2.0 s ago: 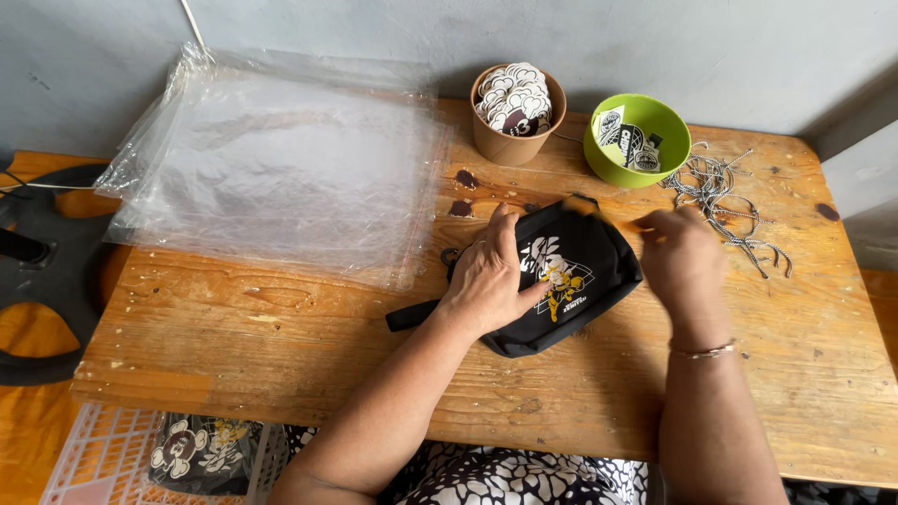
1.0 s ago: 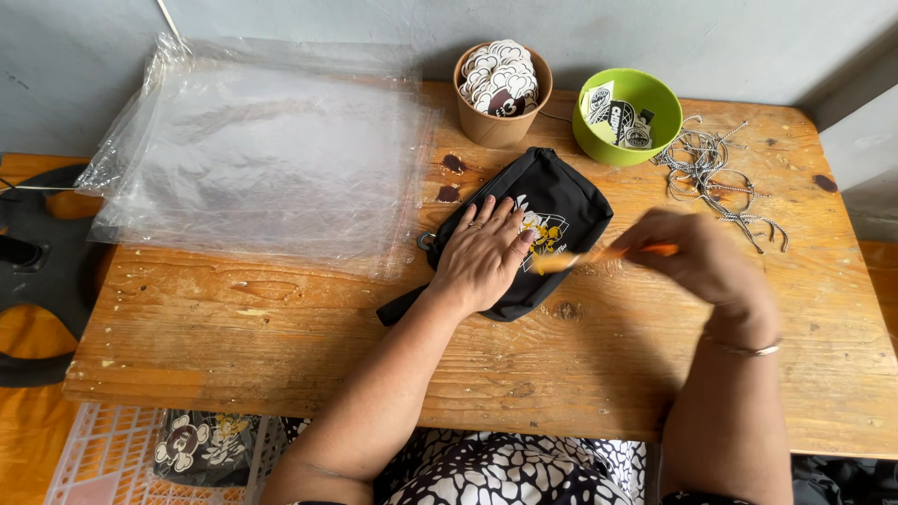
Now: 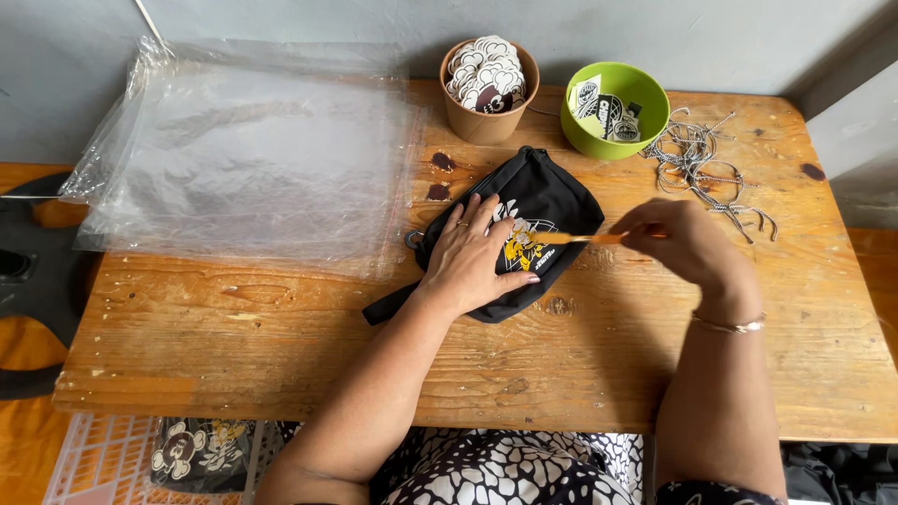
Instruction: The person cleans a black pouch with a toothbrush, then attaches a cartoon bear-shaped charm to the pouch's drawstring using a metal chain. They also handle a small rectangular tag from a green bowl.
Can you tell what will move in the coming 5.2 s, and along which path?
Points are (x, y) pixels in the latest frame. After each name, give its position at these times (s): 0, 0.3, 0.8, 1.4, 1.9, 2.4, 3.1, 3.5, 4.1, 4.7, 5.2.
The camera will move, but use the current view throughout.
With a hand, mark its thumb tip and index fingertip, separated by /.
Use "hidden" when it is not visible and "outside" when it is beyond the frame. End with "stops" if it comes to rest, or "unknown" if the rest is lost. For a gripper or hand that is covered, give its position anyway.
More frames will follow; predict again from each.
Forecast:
black printed pouch: (514, 233) (512, 243) (504, 253) (498, 251) (501, 254) (504, 255) (526, 261) stops
orange toothbrush: (589, 238) (620, 206) (583, 204) (599, 215) (583, 206) (629, 258) (530, 217) (542, 200) (552, 216) (605, 211) (617, 210)
left hand: (535, 280)/(512, 222) (542, 282)/(513, 232) (530, 286)/(514, 226) (534, 293)/(539, 235) (538, 297)/(552, 236) (542, 299)/(534, 223) (567, 304)/(560, 244) (569, 304)/(573, 243) (577, 306)/(526, 239) (574, 308)/(525, 242) (567, 276)/(508, 212)
right hand: (626, 242)/(614, 234) (642, 214)/(633, 207) (607, 213)/(602, 203) (617, 226)/(613, 212) (606, 217)/(603, 205) (667, 263)/(659, 263) (567, 234)/(556, 220) (579, 212)/(572, 203) (583, 225)/(577, 218) (644, 221)/(629, 215) (653, 222)/(645, 213)

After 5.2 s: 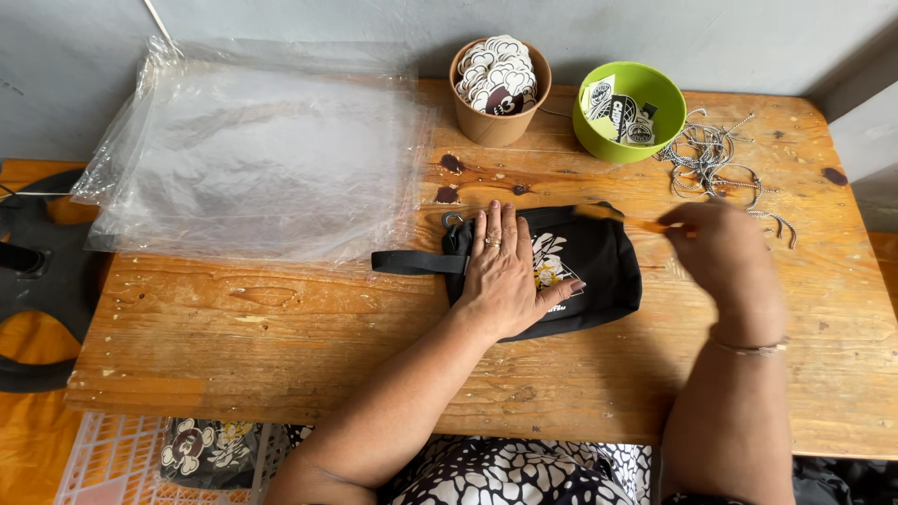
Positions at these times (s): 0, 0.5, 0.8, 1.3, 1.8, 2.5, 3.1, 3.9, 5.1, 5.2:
black printed pouch: (543, 271) (544, 271) (545, 273) (545, 270) (551, 298) (521, 306) (525, 284) (542, 286) (505, 289) (507, 289)
orange toothbrush: (634, 222) (676, 215) (659, 221) (670, 233) stops
left hand: (579, 284)/(520, 217) (582, 290)/(525, 215) (551, 241)/(523, 218) (500, 235)/(467, 215) (502, 235)/(497, 216) (555, 256)/(522, 219) (537, 228)/(518, 220) (606, 219)/(600, 207) (579, 224)/(569, 218) (577, 217)/(568, 215)
right hand: (670, 229)/(661, 220) (699, 228)/(695, 222) (674, 238)/(671, 227) (574, 234)/(584, 197) (606, 262)/(609, 238) (568, 261)/(562, 243) (583, 243)/(586, 222) (621, 230)/(610, 201) (572, 243)/(583, 207) (574, 241)/(584, 207)

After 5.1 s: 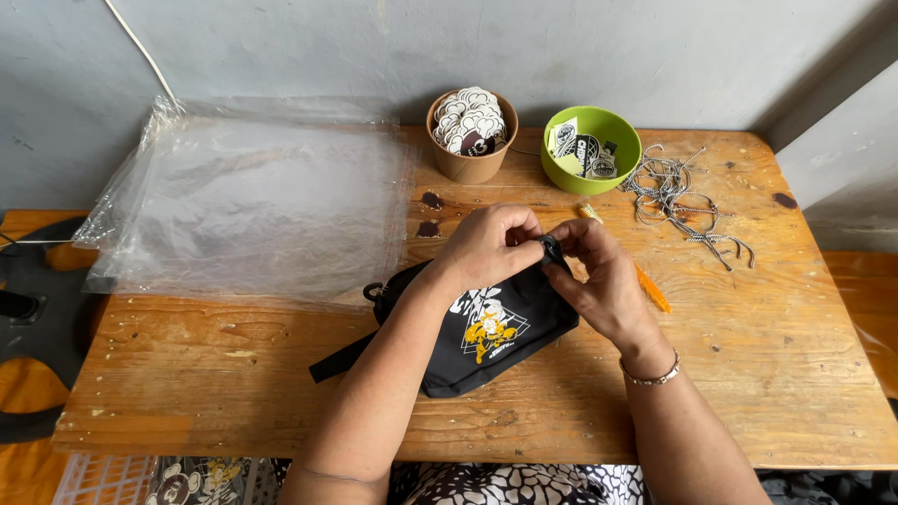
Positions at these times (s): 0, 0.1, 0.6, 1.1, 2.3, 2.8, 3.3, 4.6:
black printed pouch: (481, 314) (484, 314) (480, 331) (478, 335) (477, 304) (480, 307) (482, 312) (475, 310)
left hand: (546, 250)/(537, 245) (543, 244)/(536, 243) (517, 246)/(516, 248) (514, 251)/(515, 247) (525, 245)/(524, 243) (541, 253)/(542, 254) (539, 254)/(531, 249) (508, 247)/(504, 238)
right hand: (542, 268)/(549, 235) (543, 266)/(551, 235) (529, 273)/(536, 257) (526, 304)/(528, 262) (535, 262)/(548, 222) (545, 238)/(545, 232) (544, 243)/(549, 237) (541, 266)/(545, 230)

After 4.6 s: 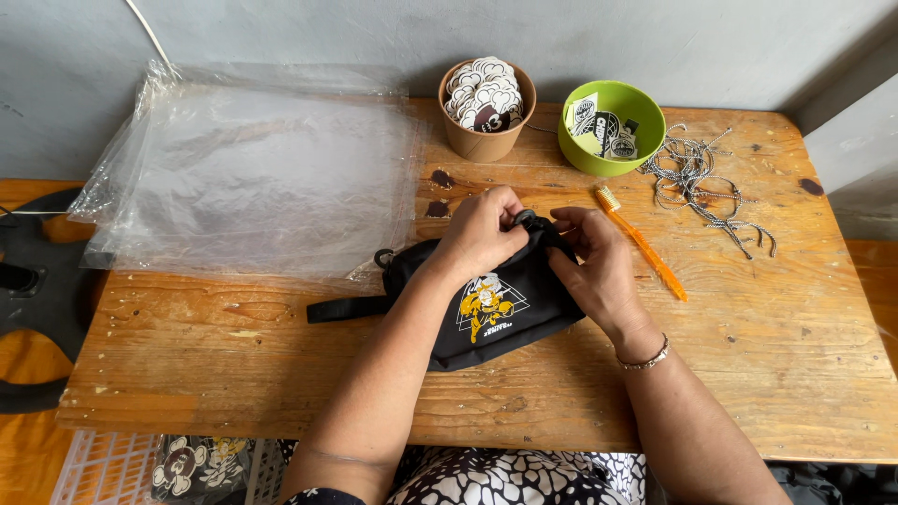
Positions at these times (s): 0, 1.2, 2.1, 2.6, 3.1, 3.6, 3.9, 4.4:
left hand: (521, 230)/(517, 221) (529, 222)/(528, 235) (537, 231)/(539, 231) (551, 236)/(554, 235) (542, 235)/(539, 241) (549, 237)/(539, 239) (547, 240)/(537, 244) (553, 237)/(548, 232)
right hand: (554, 251)/(559, 213) (548, 245)/(544, 242) (553, 246)/(553, 213) (556, 221)/(558, 217) (552, 222)/(551, 222) (551, 224)/(551, 222) (545, 229)/(547, 227) (556, 223)/(560, 221)

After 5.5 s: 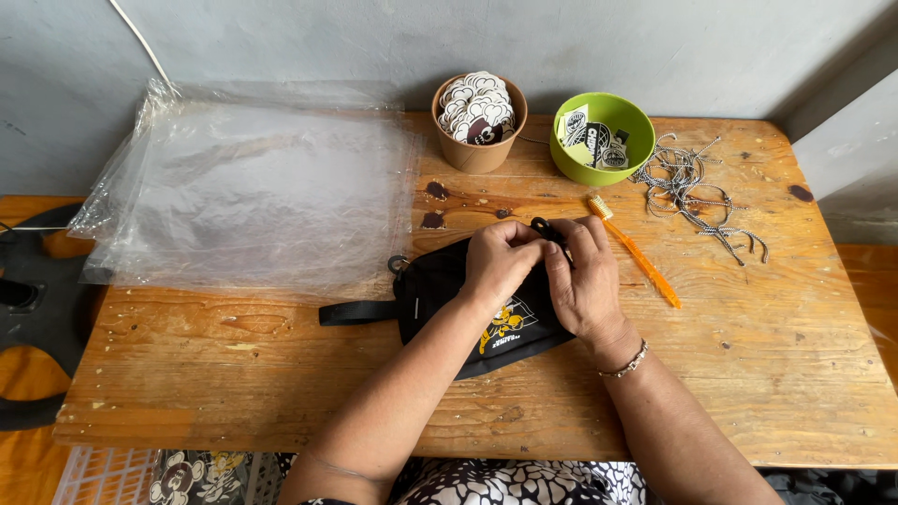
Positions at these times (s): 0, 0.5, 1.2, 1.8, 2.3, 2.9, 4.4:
black printed pouch: (491, 302) (484, 294) (494, 300) (493, 308) (492, 311) (494, 312) (518, 277)
left hand: (549, 241)/(544, 237) (521, 222)/(519, 227) (518, 225)/(516, 231) (524, 235)/(521, 238) (531, 241)/(526, 244) (529, 243)/(521, 244) (538, 271)/(517, 231)
right hand: (550, 242)/(549, 222) (537, 245)/(544, 239) (559, 242)/(557, 237) (535, 248)/(542, 233) (534, 254)/(544, 228) (529, 251)/(536, 237) (556, 232)/(561, 201)

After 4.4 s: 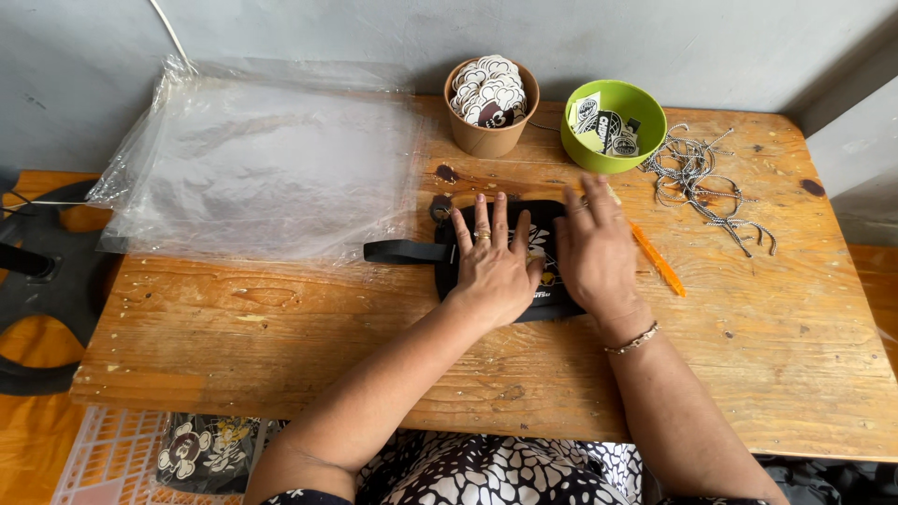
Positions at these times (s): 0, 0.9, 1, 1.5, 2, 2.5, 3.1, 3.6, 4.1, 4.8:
bear-shaped cartoon tag: hidden hidden hidden hidden hidden hidden hidden hidden (503, 84) (530, 223)
thin tag chain: hidden hidden hidden hidden hidden (654, 193) (561, 207) (531, 136) (529, 118) (546, 212)
left hand: (542, 254)/(523, 215) (533, 267)/(519, 222) (533, 268)/(519, 225) (543, 259)/(525, 221) (546, 260)/(534, 224) (529, 245)/(525, 224) (492, 112)/(483, 101) (485, 103)/(486, 82) (491, 74)/(489, 69) (545, 206)/(539, 202)
right hand: (561, 217)/(567, 186) (527, 243)/(559, 207) (529, 245)/(563, 208) (552, 252)/(545, 211) (640, 205)/(646, 190) (644, 201)/(655, 193) (554, 209)/(560, 202) (533, 142)/(535, 135) (540, 117)/(537, 113) (539, 223)/(540, 221)

